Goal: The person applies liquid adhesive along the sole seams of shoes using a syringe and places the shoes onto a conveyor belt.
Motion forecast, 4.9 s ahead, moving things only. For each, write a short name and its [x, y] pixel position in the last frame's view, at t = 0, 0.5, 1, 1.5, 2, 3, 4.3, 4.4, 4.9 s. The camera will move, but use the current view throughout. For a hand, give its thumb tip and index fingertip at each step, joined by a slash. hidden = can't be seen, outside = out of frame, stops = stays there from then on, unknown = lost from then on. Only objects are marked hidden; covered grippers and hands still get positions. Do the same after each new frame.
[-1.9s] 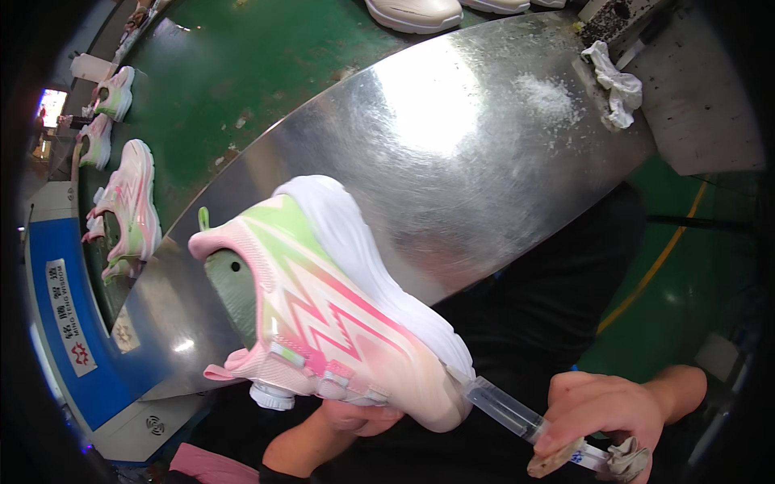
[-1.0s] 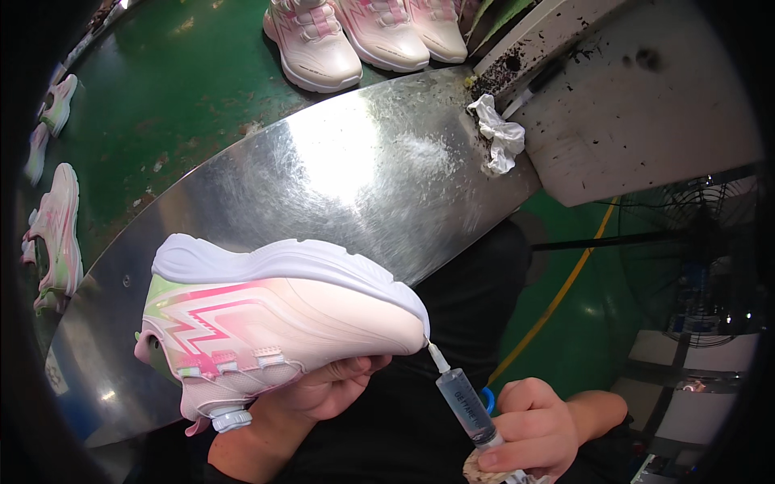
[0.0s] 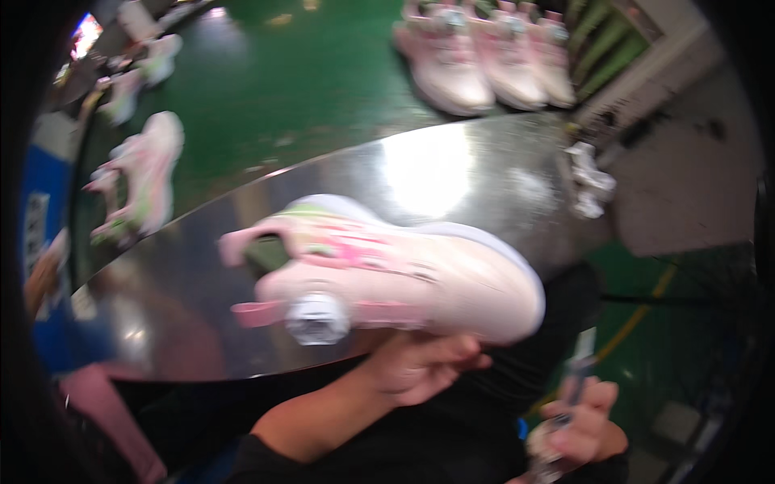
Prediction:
clear adhesive syringe: [572, 390] [519, 229] [520, 223] [515, 222] [520, 224] [556, 245] [465, 324] [470, 315] [464, 304]
pink and green sneaker: [381, 276] [343, 267] [409, 60] stops
pink and green sneaker: [150, 175] [150, 175] [150, 175] [163, 161] [239, 230] [331, 257] [314, 306] [301, 297] [293, 255]
left hand: [464, 343]/[483, 310] [338, 378]/[345, 303] [186, 218]/[181, 206] [153, 187]/[128, 167] [234, 332]/[177, 270] [282, 247]/[277, 163] [302, 326]/[285, 213] [284, 312]/[276, 205] [239, 239]/[277, 159]
right hand: [501, 480]/[553, 443] [483, 297]/[517, 229] [485, 297]/[517, 228] [478, 296]/[508, 229] [485, 303]/[514, 231] [667, 398]/[586, 255] [714, 381]/[556, 346] [711, 361]/[554, 329] [646, 370]/[510, 306]

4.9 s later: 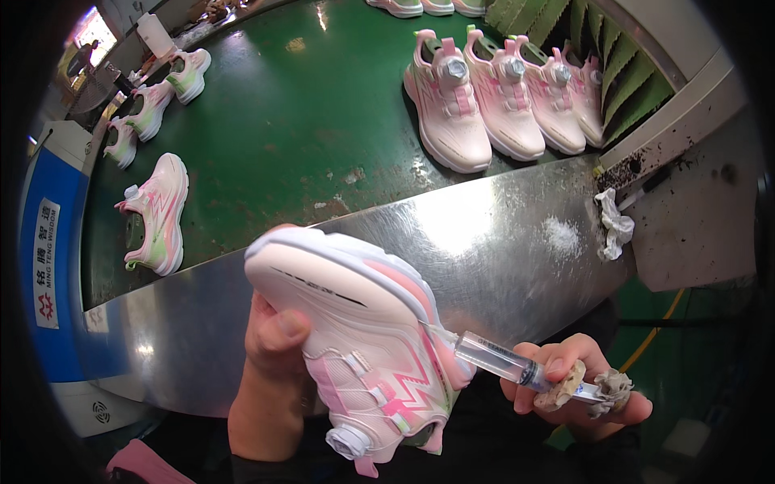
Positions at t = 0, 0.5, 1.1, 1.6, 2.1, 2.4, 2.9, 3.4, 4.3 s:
clear adhesive syringe: [511, 367] [499, 390] [508, 405] [501, 398] [479, 382] [472, 392] [478, 414] [534, 456] [570, 442]
pink and green sneaker: [361, 339] [355, 331] [352, 330] [327, 344] [328, 360] [336, 376] [376, 378] [418, 381] [471, 364]
left hand: [305, 326]/[326, 231] [252, 281]/[302, 240] [255, 245]/[304, 219] [231, 267]/[271, 249] [270, 398]/[245, 347] [297, 437]/[257, 388] [363, 474]/[364, 419] [430, 451]/[440, 393] [499, 401]/[494, 324]
right hand: [654, 407]/[551, 369] [621, 436]/[532, 401] [608, 445]/[537, 417] [595, 443]/[524, 408] [552, 460]/[494, 395] [543, 471]/[487, 404] outside/[496, 424] outside/[555, 467] outside/[578, 479]

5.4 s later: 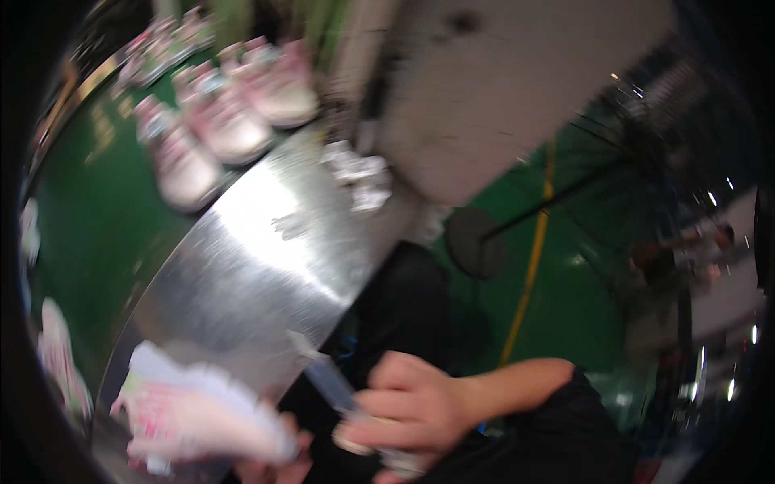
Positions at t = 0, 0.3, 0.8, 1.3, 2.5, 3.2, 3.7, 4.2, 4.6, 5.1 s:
clear adhesive syringe: [339, 393] [305, 260] [308, 252] [312, 255] [352, 277] [206, 412] [189, 413] [191, 393] [221, 369] [253, 380]
pink and green sneaker: [200, 411] [188, 351] [175, 168] stops
pink and green sneaker: [61, 357] [61, 357] [61, 357] [77, 315] [172, 374] [99, 423] [96, 428] [93, 410] [107, 382] [155, 369]
left hand: [253, 460]/[261, 406] [231, 458]/[233, 414] [170, 286]/[173, 271] [86, 345]/[65, 332] [124, 322]/[117, 307] [168, 424]/[115, 359] [180, 438]/[123, 370] [153, 416]/[111, 349] [116, 389]/[103, 321] [104, 361]/[119, 307]
right hand: [382, 468]/[349, 433] [308, 343]/[304, 275] [308, 327]/[307, 262] [312, 326]/[314, 259] [389, 336]/[362, 254] [330, 456]/[196, 427] [271, 467]/[175, 419] [291, 457]/[193, 398] [372, 403]/[223, 371] [363, 417]/[268, 383]

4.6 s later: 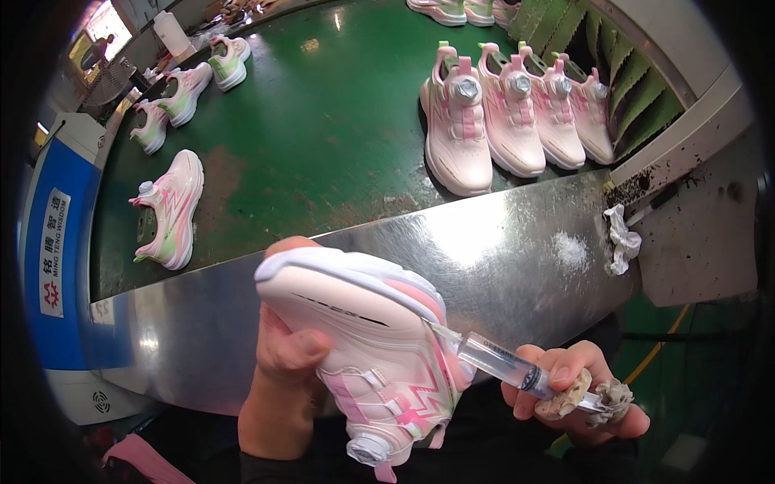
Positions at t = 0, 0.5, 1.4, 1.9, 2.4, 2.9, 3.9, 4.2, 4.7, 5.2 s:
clear adhesive syringe: [515, 370] [500, 383] [502, 402] [480, 386] [460, 402] [467, 422] [567, 455] [558, 449] [539, 440] [610, 436]
pink and green sneaker: [369, 351] [379, 326] [360, 331] [326, 353] [323, 374] [376, 378] [451, 383] [455, 377] [456, 351] [436, 362]
left hand: [328, 342]/[327, 241] [287, 282]/[333, 228] [267, 241]/[306, 225] [236, 359]/[237, 316] [260, 426]/[248, 387] [349, 475]/[352, 418] [481, 421]/[493, 357] [492, 409]/[497, 337] [493, 390]/[515, 355] [486, 429]/[508, 401]
right hand: [652, 418]/[549, 377] [611, 434]/[531, 393] [589, 450]/[525, 415] [548, 466]/[500, 400] outside/[480, 416] outside/[487, 436] outside/[583, 481] outside/[556, 483] outside/[520, 471] outside/[593, 472]

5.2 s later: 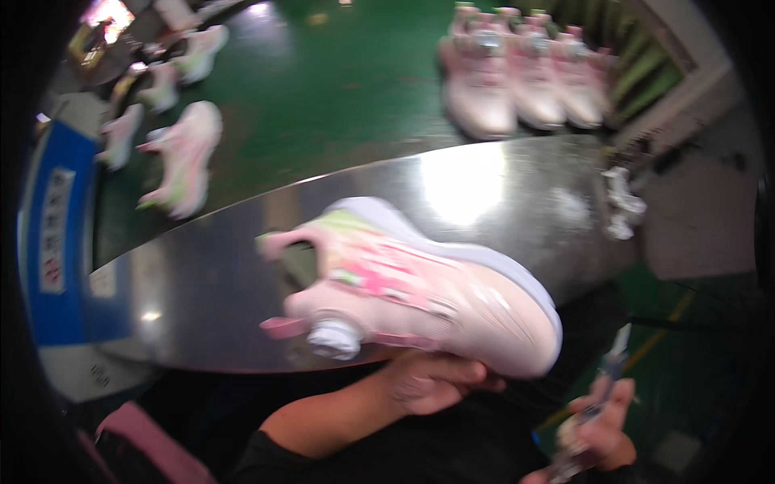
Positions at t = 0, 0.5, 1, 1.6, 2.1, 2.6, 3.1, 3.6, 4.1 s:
clear adhesive syringe: [599, 393] [538, 284] [565, 261] [571, 253] [562, 244] [576, 277] [577, 278] [542, 304] [499, 330]
pink and green sneaker: [412, 290] [368, 185] [410, 76] stops
pink and green sneaker: [185, 160] [185, 160] [185, 160] [183, 153] [322, 214] [270, 257] [358, 247] [363, 289] [386, 314]
left hand: [467, 374]/[489, 345] [358, 272]/[361, 229] [135, 237]/[132, 227] [155, 189]/[152, 176] [241, 324]/[185, 256] [230, 191]/[227, 183] [324, 185]/[323, 135] [334, 295]/[327, 198] [357, 336]/[341, 227]
right hand: [517, 472]/[582, 430] [551, 382]/[538, 299] [559, 299]/[563, 287] [581, 288]/[585, 286] [567, 275]/[564, 270] [586, 295]/[568, 290] [593, 379]/[582, 270] [716, 351]/[614, 305] [700, 353]/[578, 313]

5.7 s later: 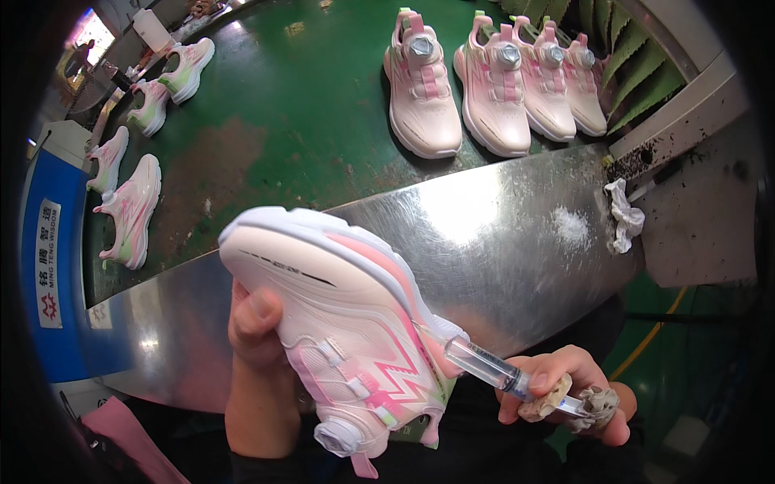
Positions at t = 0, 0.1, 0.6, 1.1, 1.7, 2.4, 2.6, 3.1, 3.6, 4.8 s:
clear adhesive syringe: [500, 374] [498, 374] [505, 399] [506, 396] [487, 373] [470, 385] [476, 390] [509, 447] [572, 454] [550, 428]
pink and green sneaker: [349, 329] [353, 318] [348, 315] [344, 318] [301, 340] [311, 364] [329, 367] [364, 368] [409, 364] [441, 327]
left hand: [265, 301]/[316, 217] [261, 283]/[320, 217] [240, 242]/[291, 208] [249, 228]/[298, 205] [202, 300]/[242, 287] [282, 437]/[285, 396] [323, 458]/[321, 404] [398, 464]/[414, 399] [475, 422]/[488, 357] [499, 378]/[525, 349]
right hand: [630, 432]/[540, 383] [623, 432]/[534, 385] [615, 443]/[535, 411] [604, 441]/[535, 407] [571, 446]/[506, 389] [529, 476]/[481, 404] outside/[491, 409] outside/[531, 459] unknown

